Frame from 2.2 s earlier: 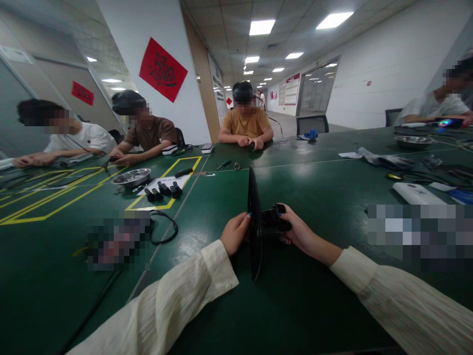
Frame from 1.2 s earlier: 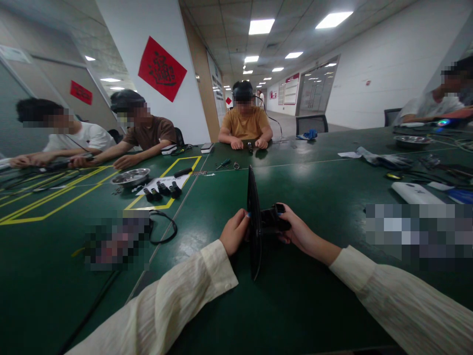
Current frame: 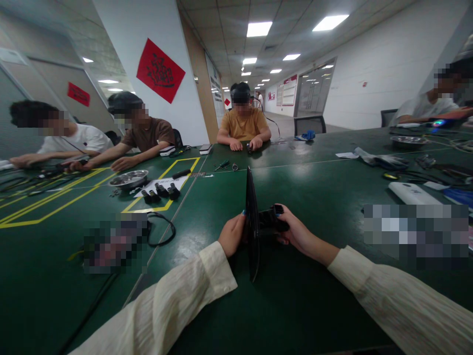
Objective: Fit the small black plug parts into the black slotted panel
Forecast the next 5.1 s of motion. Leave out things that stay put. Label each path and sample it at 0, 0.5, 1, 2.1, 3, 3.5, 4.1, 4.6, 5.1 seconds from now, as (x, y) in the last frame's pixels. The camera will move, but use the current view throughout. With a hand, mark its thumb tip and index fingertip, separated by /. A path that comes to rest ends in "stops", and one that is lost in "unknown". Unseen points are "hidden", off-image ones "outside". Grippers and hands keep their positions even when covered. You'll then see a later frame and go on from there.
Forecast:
black slotted panel: (253, 224) (253, 224) (253, 225) (252, 224) (257, 227) (256, 229) (253, 228) (245, 226) (245, 235)
small black plug part: (271, 220) (271, 220) (271, 221) (271, 220) (276, 216) (278, 215) (278, 212) (267, 204) (252, 209)
left hand: (251, 214)/(249, 228) (249, 214)/(250, 227) (249, 214)/(248, 228) (249, 216)/(251, 228) (256, 232)/(254, 235) unknown
right hand: (277, 217)/(272, 209) (276, 216)/(272, 210) (276, 217)/(272, 210) (276, 216)/(271, 210) (272, 218)/(278, 195) (271, 217)/(280, 191) (271, 217)/(276, 194) (260, 210)/(261, 188) (246, 220)/(241, 194)

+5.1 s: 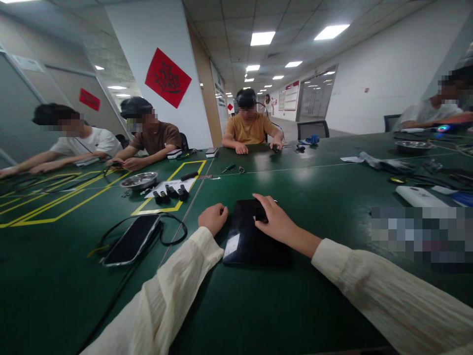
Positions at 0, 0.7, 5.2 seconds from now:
left hand: (226, 209)/(224, 215) (224, 206)/(224, 217) (235, 212)/(230, 224)
right hand: (257, 220)/(252, 194) (227, 264)/(233, 232) unknown

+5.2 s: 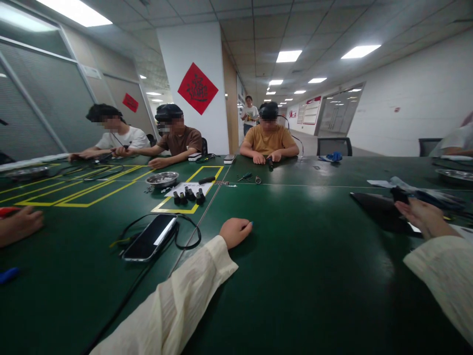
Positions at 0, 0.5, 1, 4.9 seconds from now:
black slotted panel: hidden hidden (386, 213) (320, 222)

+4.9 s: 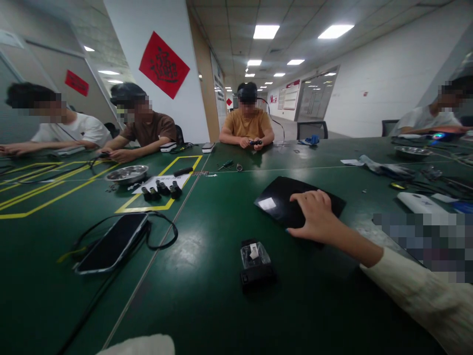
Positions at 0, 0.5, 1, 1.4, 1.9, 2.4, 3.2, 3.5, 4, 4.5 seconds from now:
black slotted panel: (298, 205) (295, 221) (282, 241) (287, 246) stops
small black plug part: (256, 263) (256, 263) (256, 263) (256, 263) (256, 263) (256, 263) (256, 263) (256, 263) (245, 276) (247, 321)
right hand: (291, 227)/(293, 200) (280, 245)/(286, 217) (270, 236)/(280, 219) (330, 182)/(334, 175) (356, 194)/(359, 196) (323, 192)/(316, 194) (301, 217)/(291, 215) (297, 222)/(287, 209) (252, 320)/(235, 267) (250, 332)/(239, 295)

